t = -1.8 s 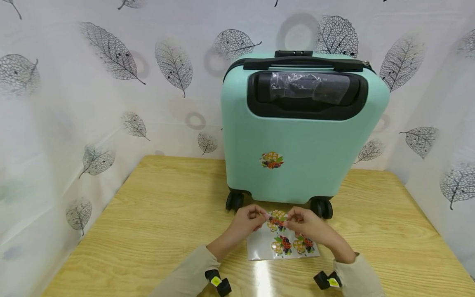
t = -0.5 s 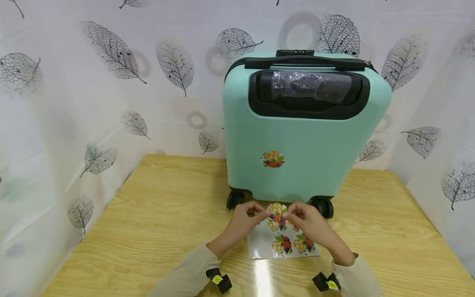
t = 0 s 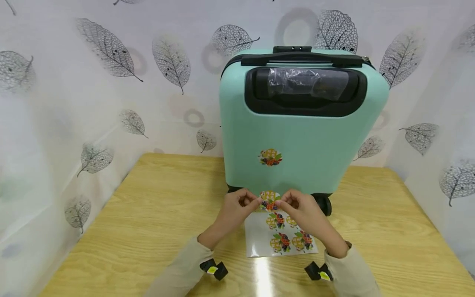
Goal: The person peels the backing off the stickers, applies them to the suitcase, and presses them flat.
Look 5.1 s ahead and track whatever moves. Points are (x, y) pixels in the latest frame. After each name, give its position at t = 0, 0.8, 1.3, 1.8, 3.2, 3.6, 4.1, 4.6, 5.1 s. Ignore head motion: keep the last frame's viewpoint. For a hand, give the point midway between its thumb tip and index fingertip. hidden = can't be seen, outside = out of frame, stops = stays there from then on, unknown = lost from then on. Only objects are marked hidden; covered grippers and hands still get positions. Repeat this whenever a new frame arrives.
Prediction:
colorful fruit sticker: (269, 200) (262, 165) (254, 144) (250, 136) stops
left hand: (261, 203) (252, 169) (242, 149) (238, 140) (236, 139) (237, 139) (233, 139) (235, 136) (243, 132)
right hand: (278, 206) (273, 170) (265, 149) (260, 142) (260, 140) (260, 140) (262, 145) (258, 145) (251, 141)

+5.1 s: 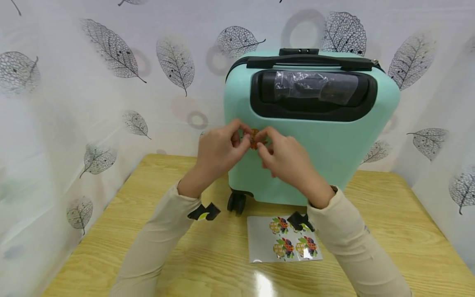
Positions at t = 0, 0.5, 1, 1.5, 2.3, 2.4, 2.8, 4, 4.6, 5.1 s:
left hand: (247, 135) (248, 135) (244, 142) (246, 152) (245, 147) (244, 143) (248, 136) (249, 162) (247, 200) (249, 216)
right hand: (256, 145) (252, 144) (255, 150) (256, 157) (261, 151) (261, 148) (259, 140) (259, 164) (273, 198) (282, 219)

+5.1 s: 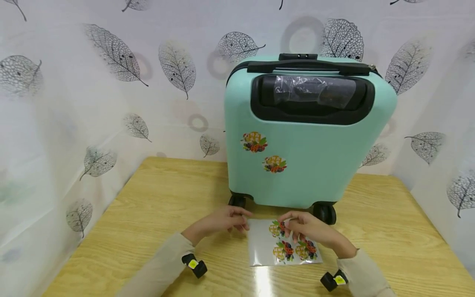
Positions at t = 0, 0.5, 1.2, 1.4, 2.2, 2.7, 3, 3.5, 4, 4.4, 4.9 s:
left hand: (249, 219) (253, 225) (264, 228) (266, 228) (270, 231) stops
right hand: (282, 222) (284, 225) (280, 228) (278, 227) (272, 228) stops

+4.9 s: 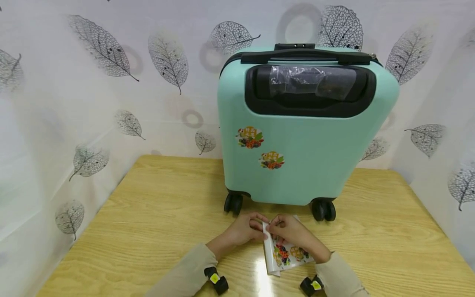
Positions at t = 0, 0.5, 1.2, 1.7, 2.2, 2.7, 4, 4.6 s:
colorful fruit sticker: (276, 235) (276, 235) (276, 236) (276, 237) (275, 236) (277, 230) (288, 224) (292, 219)
left hand: (268, 230) (268, 230) (266, 226) (267, 227) (265, 227) (263, 226) (261, 224) (263, 219)
right hand: (268, 229) (269, 229) (269, 229) (267, 231) (268, 230) (277, 228) (300, 225) (303, 220)

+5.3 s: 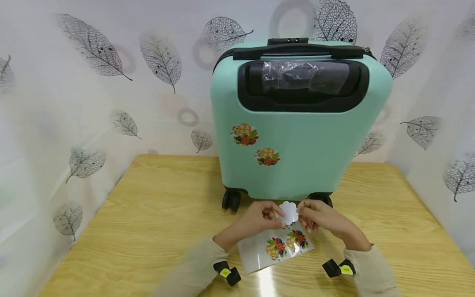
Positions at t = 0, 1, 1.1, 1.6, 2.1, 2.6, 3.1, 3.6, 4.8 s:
colorful fruit sticker: (289, 213) (287, 208) (286, 207) (280, 201) (283, 201) (281, 200) (278, 199) (265, 190) (243, 176)
left hand: (284, 222) (280, 214) (278, 212) (270, 200) (273, 203) (271, 202) (270, 200) (255, 193) (233, 179)
right hand: (298, 215) (295, 211) (294, 211) (292, 209) (292, 206) (291, 206) (287, 204) (273, 195) (250, 182)

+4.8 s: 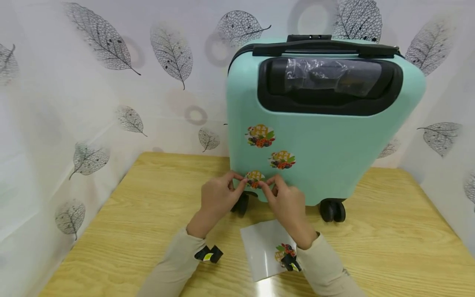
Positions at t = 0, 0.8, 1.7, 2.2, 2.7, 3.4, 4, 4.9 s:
left hand: (244, 181) (243, 181) (249, 185) (254, 183) (255, 183) (252, 186) (251, 190) (251, 193)

